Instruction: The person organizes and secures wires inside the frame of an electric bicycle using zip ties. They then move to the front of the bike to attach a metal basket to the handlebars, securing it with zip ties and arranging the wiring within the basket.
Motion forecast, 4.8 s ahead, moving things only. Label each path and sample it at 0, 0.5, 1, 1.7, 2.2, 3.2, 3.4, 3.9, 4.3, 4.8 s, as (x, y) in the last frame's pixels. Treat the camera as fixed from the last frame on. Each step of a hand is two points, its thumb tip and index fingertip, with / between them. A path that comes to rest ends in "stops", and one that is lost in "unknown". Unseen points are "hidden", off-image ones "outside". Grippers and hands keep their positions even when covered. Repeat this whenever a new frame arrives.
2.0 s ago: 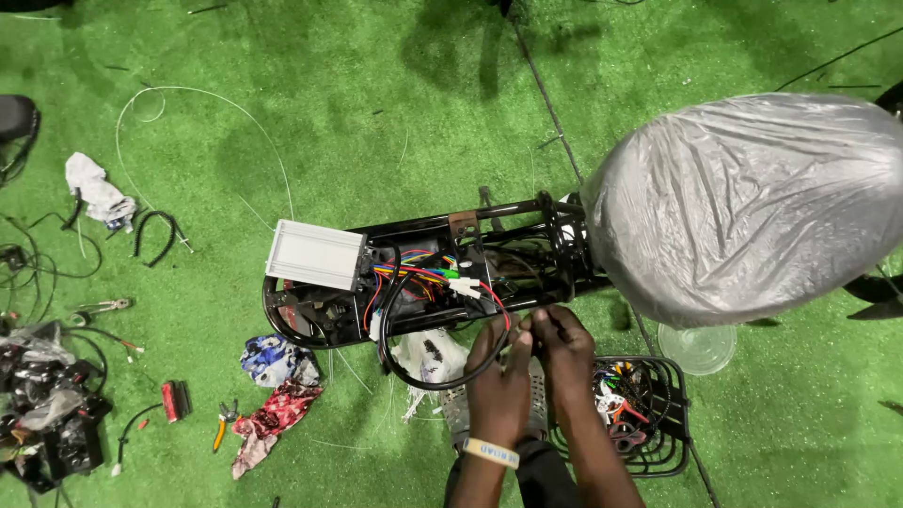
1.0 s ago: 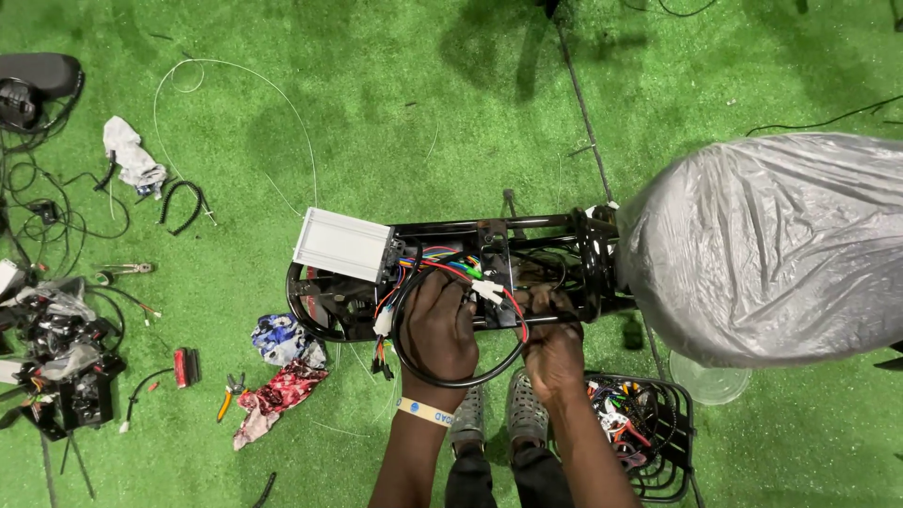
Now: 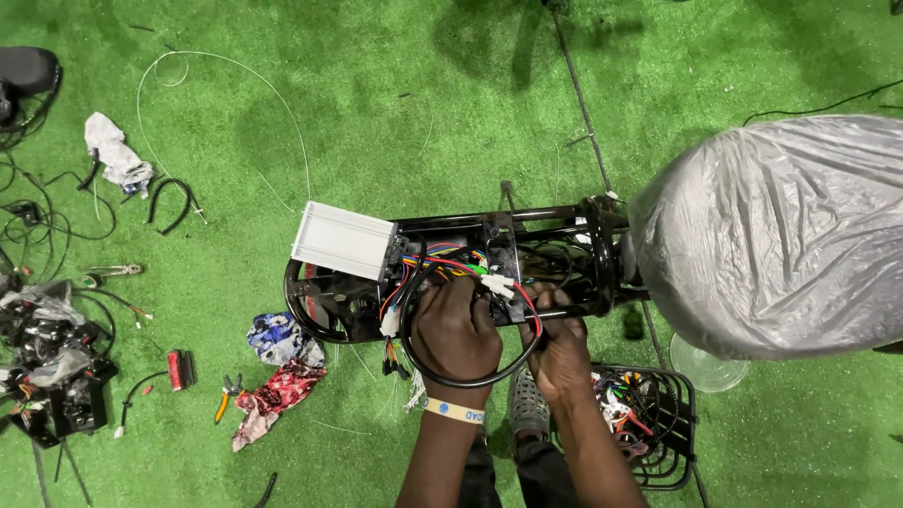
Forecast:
thin black cable with small connector: (543, 289) (543, 288) hidden hidden (507, 256) (458, 322) (455, 314) (464, 316) (464, 308) (462, 318)
left hand: (477, 298)/(476, 290) (475, 297)/(473, 286) (464, 303)/(465, 296) (465, 282)/(463, 283) (447, 293)/(435, 279) (460, 295)/(452, 273) (453, 302)/(455, 282) (452, 295)/(450, 269) (452, 288)/(444, 275) (443, 318)/(436, 303)
right hand: (541, 302)/(548, 290) (539, 300)/(547, 293) (544, 316)/(548, 314) (495, 299)/(499, 278) (517, 255)/(509, 246) (461, 338)/(479, 308) (466, 324)/(473, 343) (481, 315)/(473, 334) (465, 309)/(466, 320) (472, 328)/(477, 326)

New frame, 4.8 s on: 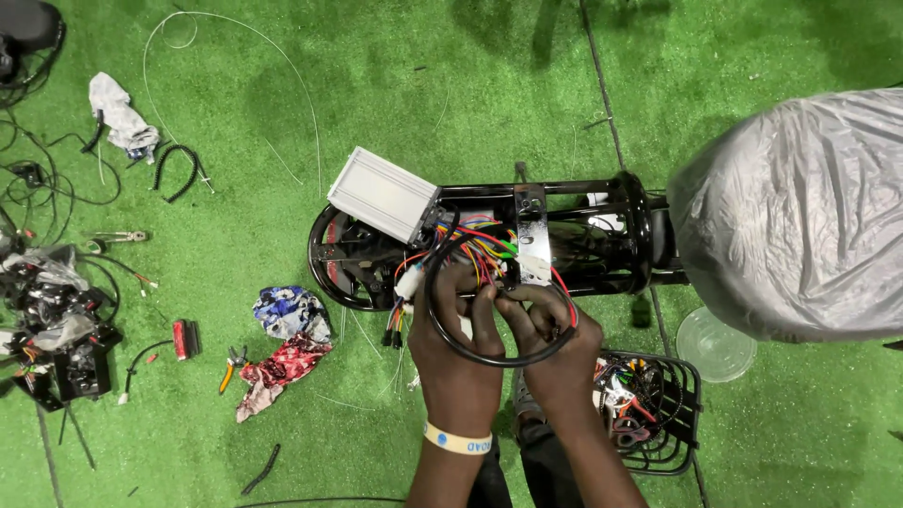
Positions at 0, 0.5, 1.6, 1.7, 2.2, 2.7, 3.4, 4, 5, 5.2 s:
silver controller box with coloured wires: (382, 195) (389, 196) (387, 196) (387, 196) (387, 195) (387, 195) (386, 197) (391, 188) (382, 175) (382, 175)
thin black cable with small connector: (497, 292) (496, 304) (500, 310) (501, 310) (502, 302) (504, 296) (503, 291) (503, 288) hidden hidden
left hand: (480, 290)/(473, 275) (490, 296)/(482, 294) (479, 292)/(496, 285) (485, 295)/(494, 290) (495, 291)/(491, 284) (499, 292)/(491, 282) (494, 290)/(495, 293) (469, 310)/(454, 281) (556, 240)/(567, 235) (558, 236)/(554, 226)
right hand: (503, 304)/(509, 302) (504, 332)/(495, 309) (500, 330)/(510, 320) (500, 327)/(514, 316) (504, 319)/(513, 311) (503, 317)/(512, 314) (509, 310)/(505, 309) (584, 321)/(589, 308) (665, 345)/(662, 329) (696, 380)/(693, 366)

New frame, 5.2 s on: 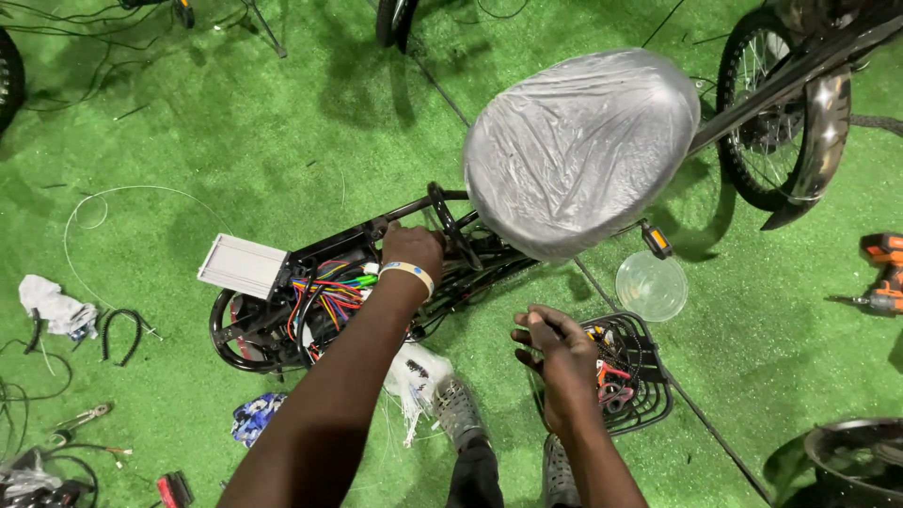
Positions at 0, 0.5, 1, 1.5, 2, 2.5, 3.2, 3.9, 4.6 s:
set of metal hex keys: hidden hidden hidden hidden hidden hidden hidden (617, 407) (587, 411)
long black spiral cable wrap: hidden hidden hidden hidden (637, 352) (637, 352) (637, 352) (637, 352) (559, 362)
left hand: (428, 256)/(427, 249) (418, 266)/(427, 261) (467, 291)/(478, 278) (630, 432)/(622, 423) (619, 417)/(615, 415) (628, 416)/(626, 414) (638, 417)/(637, 415) (626, 414)/(628, 413) (601, 414)/(602, 414)
right hand: (530, 318)/(530, 309) (561, 349)/(558, 338) (589, 347)/(582, 339) (680, 409)/(676, 405) (587, 391)/(599, 386) (598, 390)/(608, 368) (605, 374)/(609, 373) (638, 433)/(633, 443) (589, 400)/(598, 388)

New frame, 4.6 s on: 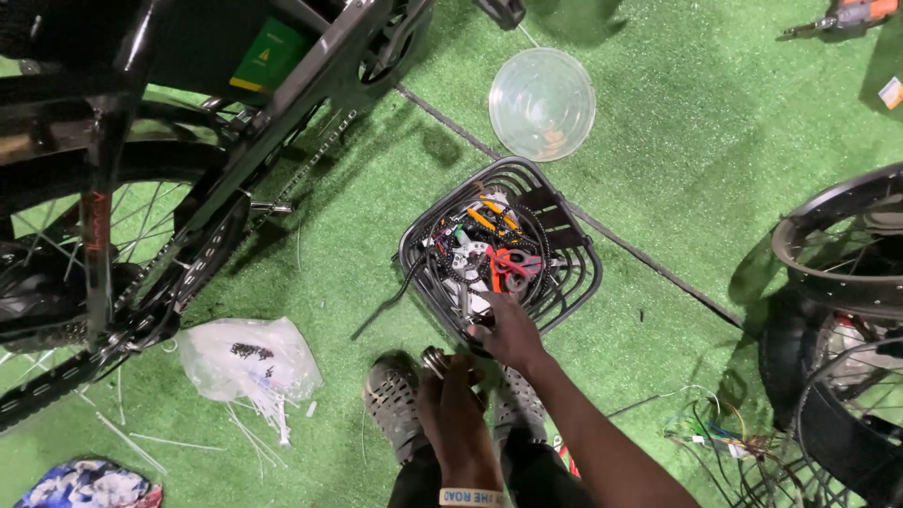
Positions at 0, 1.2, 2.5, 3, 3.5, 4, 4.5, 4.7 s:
set of metal hex keys: (436, 363) (394, 382) (467, 252) (495, 284) (515, 257) (479, 244) (489, 249) (498, 266)
long black spiral cable wrap: (412, 277) (685, 289) hidden hidden hidden hidden hidden hidden
black spiral cable wrap piece: hidden hidden (485, 268) (544, 279) (555, 252) (515, 214) (512, 214) (541, 238)
left hand: (461, 359)/(463, 356) (417, 361)/(435, 362) (485, 255)/(474, 270) (521, 300)/(531, 280) (545, 267)/(548, 252) (510, 252)/(508, 245) (511, 252)/(507, 255) (538, 274)/(537, 273)
right hand: (465, 321)/(480, 293) outside (505, 264)/(502, 250) (566, 258)/(554, 254) (580, 247)/(572, 247) (515, 270)/(503, 260) (524, 282)/(520, 278) (557, 271)/(557, 265)

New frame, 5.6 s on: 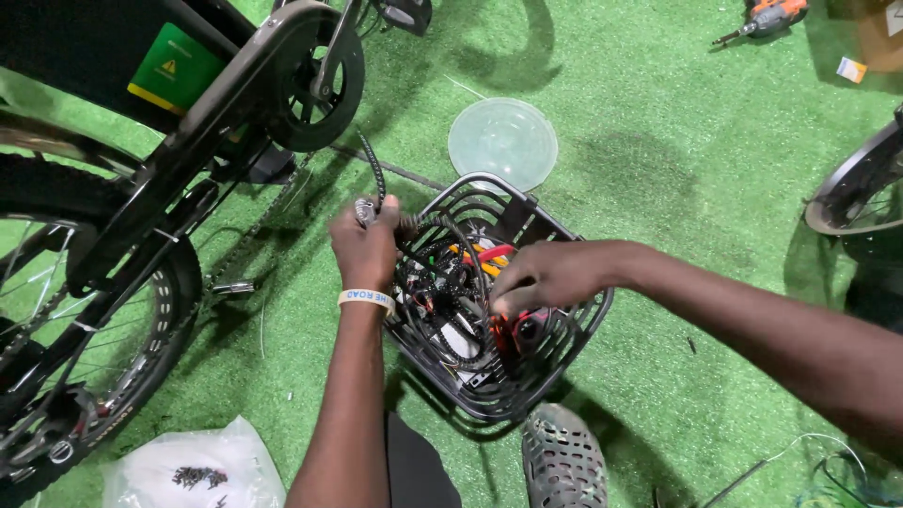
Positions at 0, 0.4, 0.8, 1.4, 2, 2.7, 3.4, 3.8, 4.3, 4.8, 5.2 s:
set of metal hex keys: (365, 212) (381, 224) (409, 237) (463, 247) (456, 249) (448, 245) (362, 240) (375, 244) (376, 242) (411, 245) (405, 250)
black spiral cable wrap piece: (378, 176) (394, 180) (430, 176) (489, 180) (525, 210) (523, 206) (408, 260) (419, 273) (414, 275) (458, 283) (461, 284)
black spiral cable wrap piece: (473, 261) (469, 334) (491, 173) (507, 179) (541, 197) (536, 198) (419, 263) (438, 276) (431, 276) (472, 286) (473, 287)
red and grey scissors: (523, 325) (523, 325) (523, 325) (523, 325) (523, 325) (523, 325) (523, 325) (511, 322) (517, 312) (493, 248) (492, 258)
left hand: (398, 196)/(391, 200) (403, 215)/(408, 218) (452, 230)/(460, 225) (500, 246)/(497, 232) (503, 245)/(510, 251) (491, 233)/(490, 207) (399, 211)/(405, 204) (416, 232)/(414, 229) (414, 231)/(415, 226) (453, 230)/(458, 223) (444, 238)/(443, 222)
right hand: (499, 311)/(481, 313) (481, 295)/(483, 280) (501, 181)/(486, 187) (512, 212)/(513, 206) (526, 158)/(515, 154) (512, 159)/(506, 164) (506, 242)/(507, 231) (533, 328)/(519, 310) (528, 320)/(520, 318) (524, 261)/(541, 200) (522, 286)/(532, 252)

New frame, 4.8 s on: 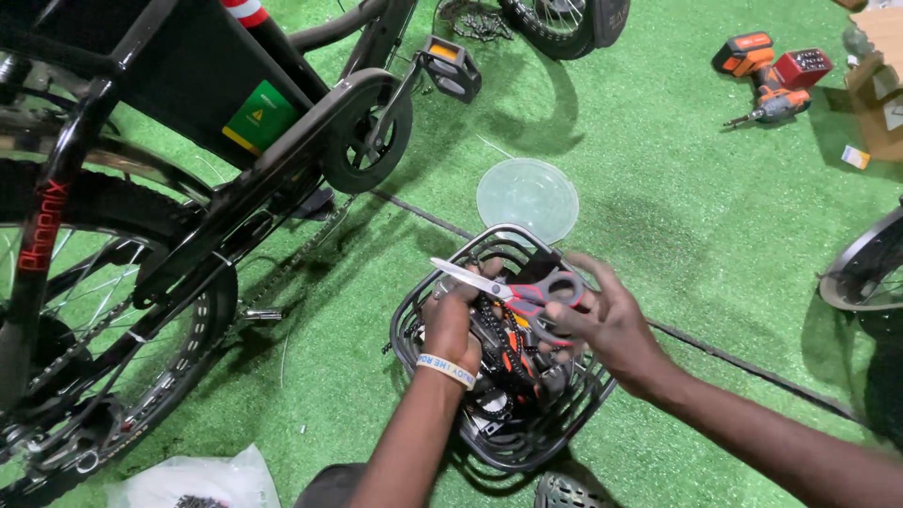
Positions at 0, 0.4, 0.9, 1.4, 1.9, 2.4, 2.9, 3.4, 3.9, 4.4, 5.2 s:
set of metal hex keys: (439, 288) (432, 292) (427, 287) (426, 286) (422, 276) (419, 271) (443, 276) (438, 276) (423, 275) (437, 285) (445, 281)
black spiral cable wrap piece: (480, 327) (481, 329) (467, 327) (469, 328) (465, 312) (462, 311) (475, 321) (471, 323) (462, 311) (489, 303) (493, 296)
black spiral cable wrap piece: (492, 332) (493, 333) (478, 331) (481, 332) (478, 316) (475, 315) (488, 320) (484, 323) (475, 314) (499, 289) (502, 293)
red and grey scissors: (519, 296) (515, 306) (495, 333) (508, 319) (520, 320) (522, 328) (522, 312) (517, 314) (533, 292) (527, 270) (521, 279)
left hand: (479, 278)/(483, 272) (469, 284)/(469, 269) (466, 283)/(471, 269) (457, 285)/(455, 273) (457, 254)/(453, 257) (452, 255)/(449, 252) (478, 264)/(481, 267) (472, 265)/(472, 267) (459, 260)/(462, 255) (484, 258)/(494, 249) (484, 263)/(483, 253)
right hand: (546, 311)/(563, 257) (541, 336)/(551, 304) (528, 304)/(499, 347) (536, 356)/(536, 354) (542, 363)/(509, 343) (521, 363)/(535, 365) (523, 352)/(527, 352) (516, 351)/(525, 353) (526, 331)/(519, 314) (503, 308)/(515, 298) (501, 325)/(508, 309)

